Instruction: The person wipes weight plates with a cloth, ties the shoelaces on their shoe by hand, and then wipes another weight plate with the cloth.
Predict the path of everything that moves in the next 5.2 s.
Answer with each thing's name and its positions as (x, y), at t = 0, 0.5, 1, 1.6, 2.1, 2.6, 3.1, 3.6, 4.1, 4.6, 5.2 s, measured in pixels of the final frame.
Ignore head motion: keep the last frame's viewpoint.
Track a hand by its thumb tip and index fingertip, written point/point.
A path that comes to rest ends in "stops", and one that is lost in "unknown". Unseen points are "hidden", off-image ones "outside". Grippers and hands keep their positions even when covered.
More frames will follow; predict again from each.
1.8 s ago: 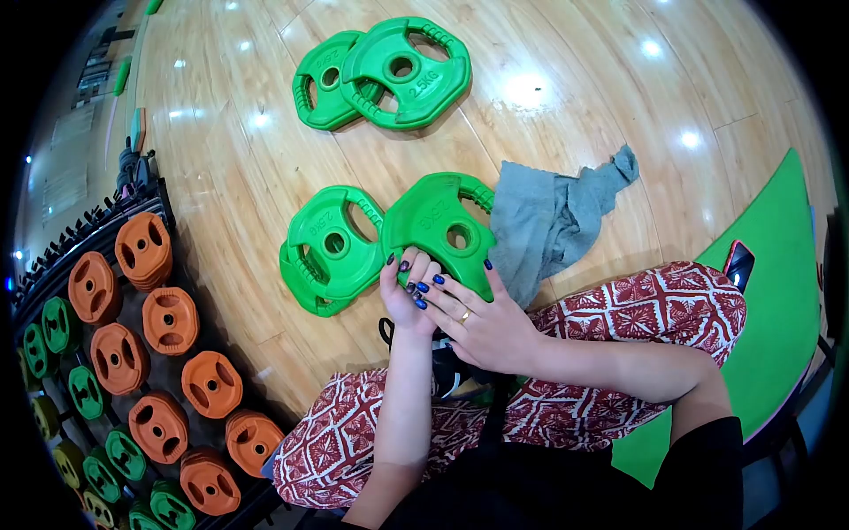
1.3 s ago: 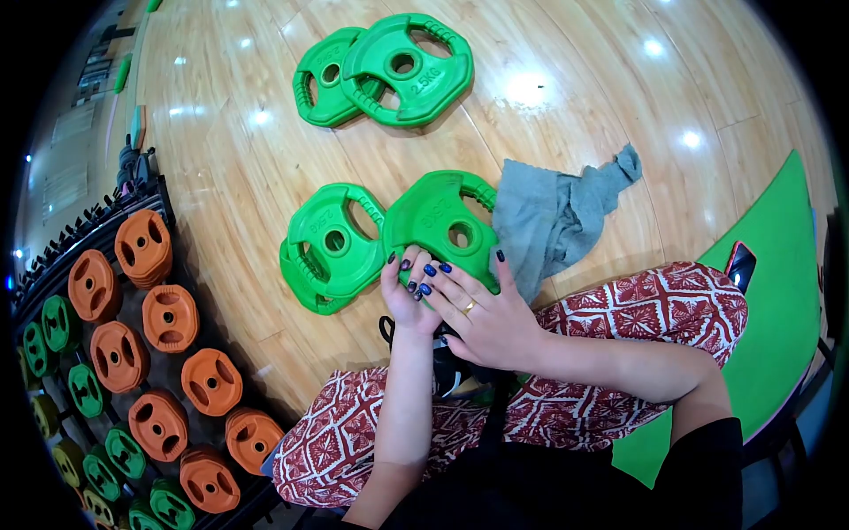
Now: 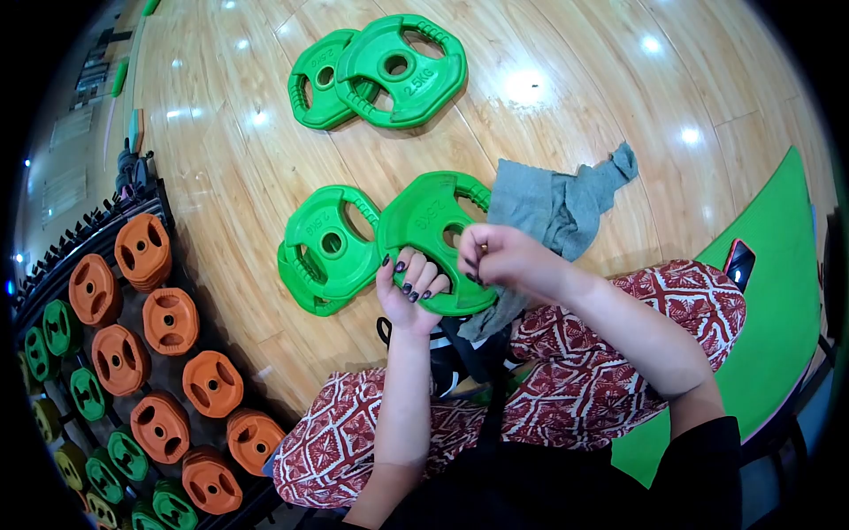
right hand: (482, 276)/(476, 267) (506, 305)/(492, 280) (500, 329)/(500, 327) (471, 304)/(476, 287) (465, 300)/(476, 290) (465, 284)/(473, 274) (466, 283)/(477, 283) (487, 240)/(498, 243) (485, 239)/(495, 241) (448, 303)/(437, 263) (441, 338)/(428, 280)

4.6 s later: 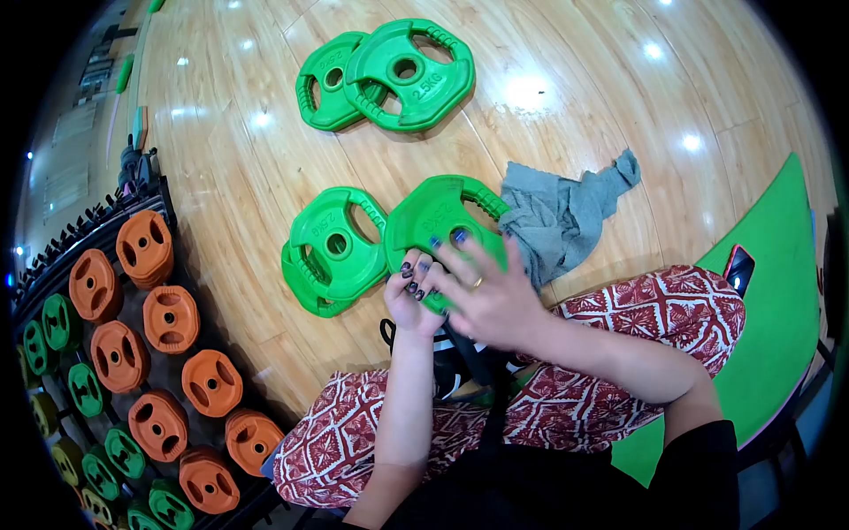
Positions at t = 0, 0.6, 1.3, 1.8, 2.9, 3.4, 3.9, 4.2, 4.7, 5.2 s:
grey cloth: (556, 219) (555, 218) (558, 218) (552, 216) (559, 211) (564, 209) (577, 207) (562, 207) stops
right hand: (454, 305)/(444, 265) (446, 340)/(434, 283) (454, 313)/(453, 262) (481, 287)/(473, 279) (478, 249)/(488, 238) (468, 239)/(486, 229) (495, 211)/(507, 210) (489, 239)/(502, 238) (497, 241)/(509, 246) (498, 244)/(511, 250)

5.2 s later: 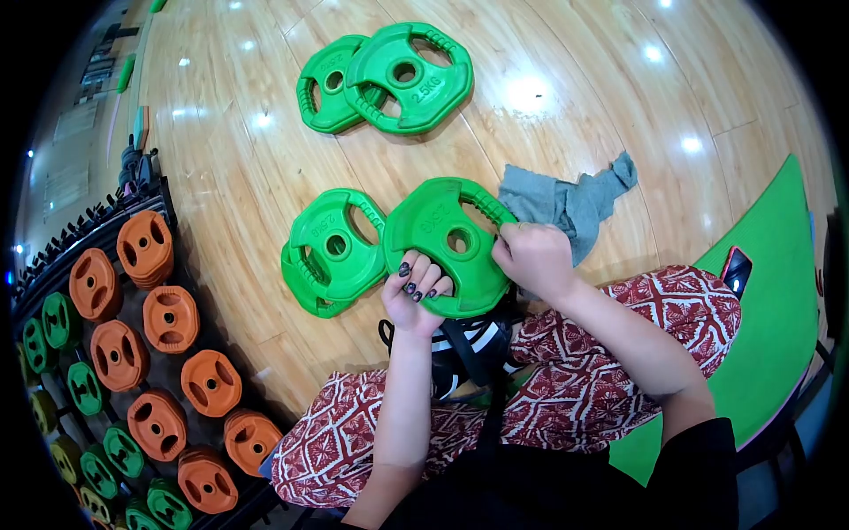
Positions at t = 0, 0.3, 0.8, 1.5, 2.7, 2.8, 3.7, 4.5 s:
left hand: (402, 269)/(402, 274) (402, 268)/(402, 273) (401, 269)/(402, 273) (378, 258)/(399, 272) unknown
right hand: (495, 245)/(508, 251) (472, 288)/(488, 290) (467, 292)/(481, 293) (503, 230)/(514, 240) (493, 274)/(504, 277) (510, 251)/(520, 256) (490, 257)/(502, 263) (474, 284)/(482, 285)

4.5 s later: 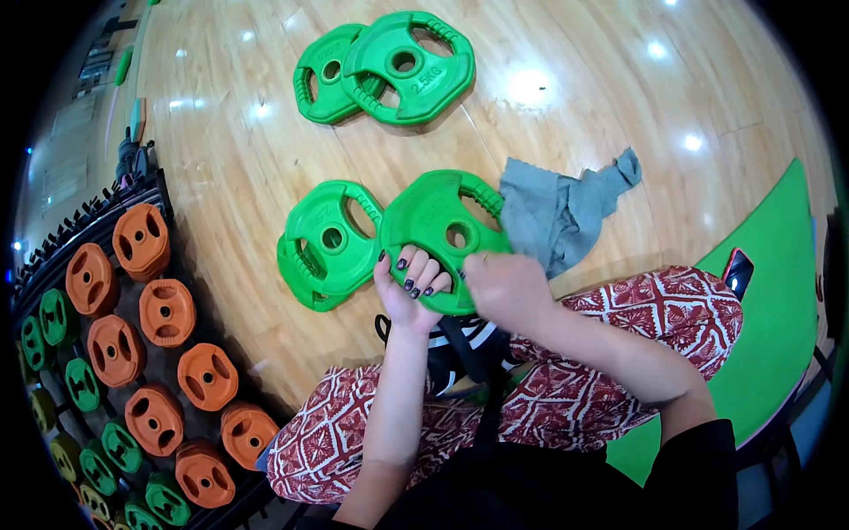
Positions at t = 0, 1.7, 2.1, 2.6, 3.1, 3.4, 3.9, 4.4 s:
grey cloth: (554, 213) (557, 208) (559, 202) (562, 201) (555, 210) (573, 193) (577, 201) (606, 218)
right hand: (473, 280)/(481, 282) (487, 248)/(496, 251) (434, 175)/(446, 179) (446, 169)/(460, 175) (574, 136)/(568, 157) (633, 114)/(610, 120) (495, 185)/(505, 187) (499, 162)/(507, 165)

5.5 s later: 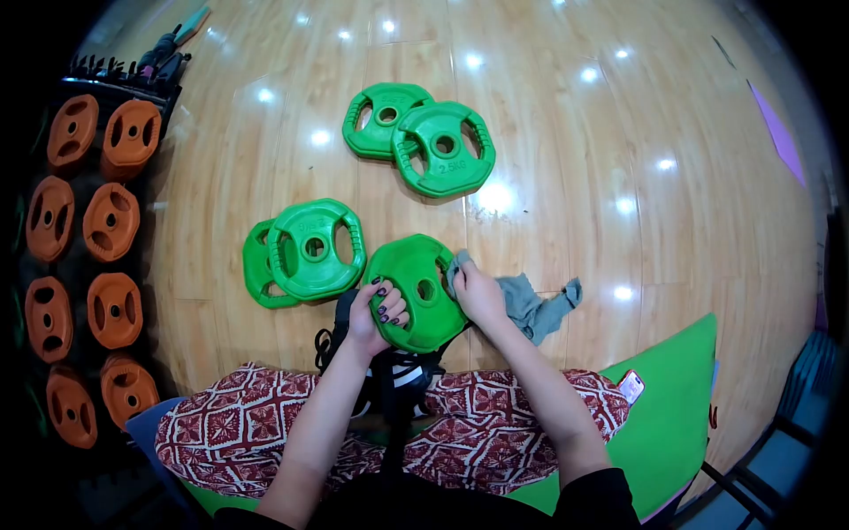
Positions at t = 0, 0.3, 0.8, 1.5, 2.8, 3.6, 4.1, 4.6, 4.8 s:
green weight plate: (417, 291) (424, 291) (496, 248) (479, 315) (450, 314) (435, 281) (445, 294) (433, 269) (416, 292)
grey cloth: (531, 306) (535, 310) (537, 292) (551, 301) (547, 312) (508, 316) (516, 310) (501, 311) (506, 311)
left hand: (376, 280)/(378, 294) (384, 278)/(390, 290) (465, 296)/(464, 281) (476, 339)/(471, 334) (416, 283)/(420, 284) (408, 313)/(389, 264) (420, 321)/(412, 274) (399, 316)/(408, 278) (394, 311)/(409, 281)
right hand: (459, 272)/(463, 274) (478, 278)/(478, 282) (451, 291)/(451, 271) (497, 287)/(487, 287) (487, 301)/(484, 300) (431, 346)/(415, 334) (563, 249)/(553, 247) (414, 327)/(413, 288) (435, 290)/(450, 258)

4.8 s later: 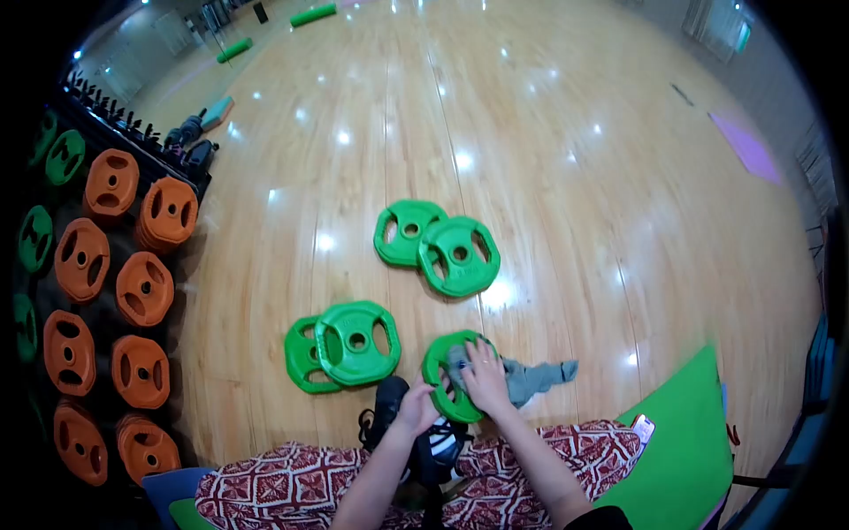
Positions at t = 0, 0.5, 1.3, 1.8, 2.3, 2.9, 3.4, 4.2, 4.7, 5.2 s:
grey cloth: (521, 379) (513, 389) (517, 388) (518, 387) (517, 388) (521, 387) (521, 390) (519, 382) (527, 380) (540, 377)
right hand: (463, 370)/(472, 343) (455, 387)/(463, 362) (463, 366)/(470, 348) (466, 362)/(477, 343) (456, 370)/(467, 348) (468, 361)/(478, 342) (463, 374)/(475, 377) (445, 335)/(453, 336) (463, 330)/(469, 333) (491, 330)/(497, 334)

